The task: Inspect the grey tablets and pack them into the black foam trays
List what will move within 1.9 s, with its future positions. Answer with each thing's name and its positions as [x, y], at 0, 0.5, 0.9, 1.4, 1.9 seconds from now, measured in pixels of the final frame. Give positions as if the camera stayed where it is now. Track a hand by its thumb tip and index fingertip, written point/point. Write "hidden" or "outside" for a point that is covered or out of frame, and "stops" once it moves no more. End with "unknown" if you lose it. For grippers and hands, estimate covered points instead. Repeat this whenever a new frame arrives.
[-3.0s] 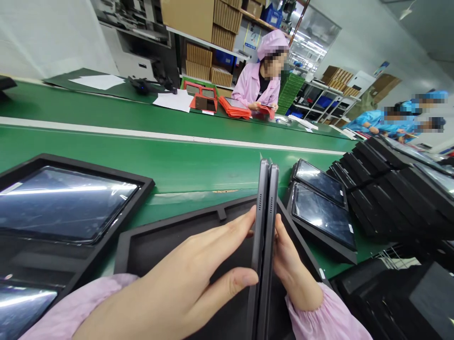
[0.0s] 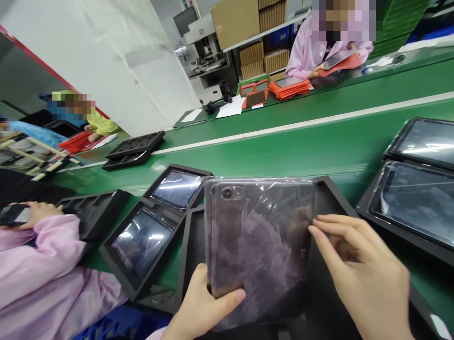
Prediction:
grey tablet: [261, 250] [263, 246] [263, 248] [262, 252] [361, 286]
grey tablet: [209, 241] [211, 232] [212, 232] [211, 241] [209, 254]
left hand: [237, 281]/[223, 271] [239, 281]/[223, 267] [241, 284]/[229, 270] [234, 284]/[225, 271] [187, 268]/[191, 263]

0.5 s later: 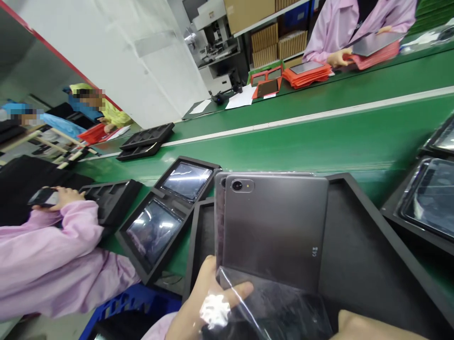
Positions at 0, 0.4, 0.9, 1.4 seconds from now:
grey tablet: [273, 246] [273, 247] [273, 252] [402, 309]
grey tablet: [219, 227] [221, 227] [220, 237] [217, 250]
left hand: [248, 279]/[232, 263] [251, 283]/[238, 267] [244, 284]/[233, 268] [196, 262]/[200, 256]

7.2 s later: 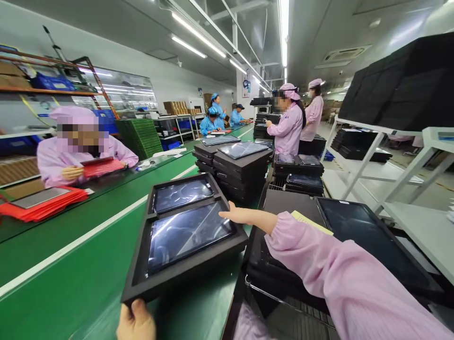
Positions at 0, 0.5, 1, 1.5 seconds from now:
grey tablet: [189, 234] [197, 225] stops
left hand: [133, 290]/[138, 311] [98, 318]/[130, 299] unknown
right hand: [212, 214]/[222, 201] outside outside outside

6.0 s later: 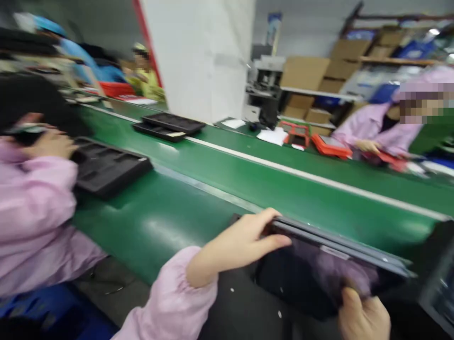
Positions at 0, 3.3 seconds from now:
grey tablet: [337, 244] [367, 306]
grey tablet: [326, 274] [368, 327]
left hand: [297, 242]/[284, 234] [287, 270]/[298, 252]
right hand: [337, 281]/[341, 296] [381, 325]/[350, 307]

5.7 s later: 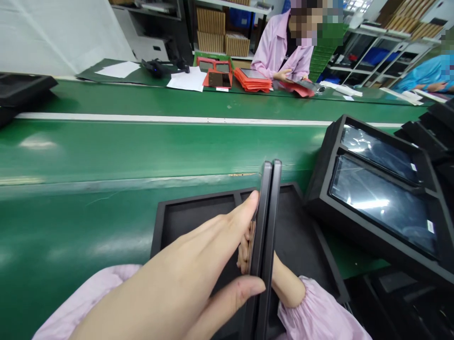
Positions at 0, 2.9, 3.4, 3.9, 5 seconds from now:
grey tablet: [258, 250] [266, 233] [267, 228] [253, 286] [270, 274]
grey tablet: [270, 250] [285, 239] [282, 233] outside [274, 320]
left hand: [252, 268]/[260, 192] outside/[269, 247] [247, 285]/[259, 244] [207, 299]/[244, 281] unknown

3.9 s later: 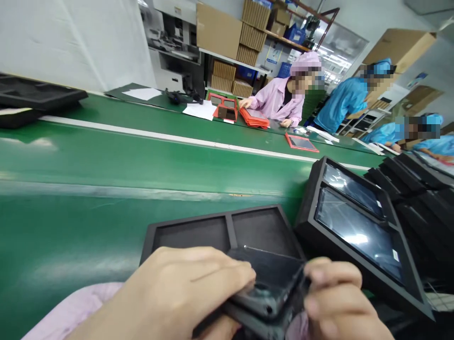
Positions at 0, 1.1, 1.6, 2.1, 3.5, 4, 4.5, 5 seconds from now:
grey tablet: [262, 279] [273, 273] [274, 271] [291, 261] [295, 244] [294, 248] stops
grey tablet: [259, 323] [277, 307] [276, 300] [298, 287] [299, 258] stops

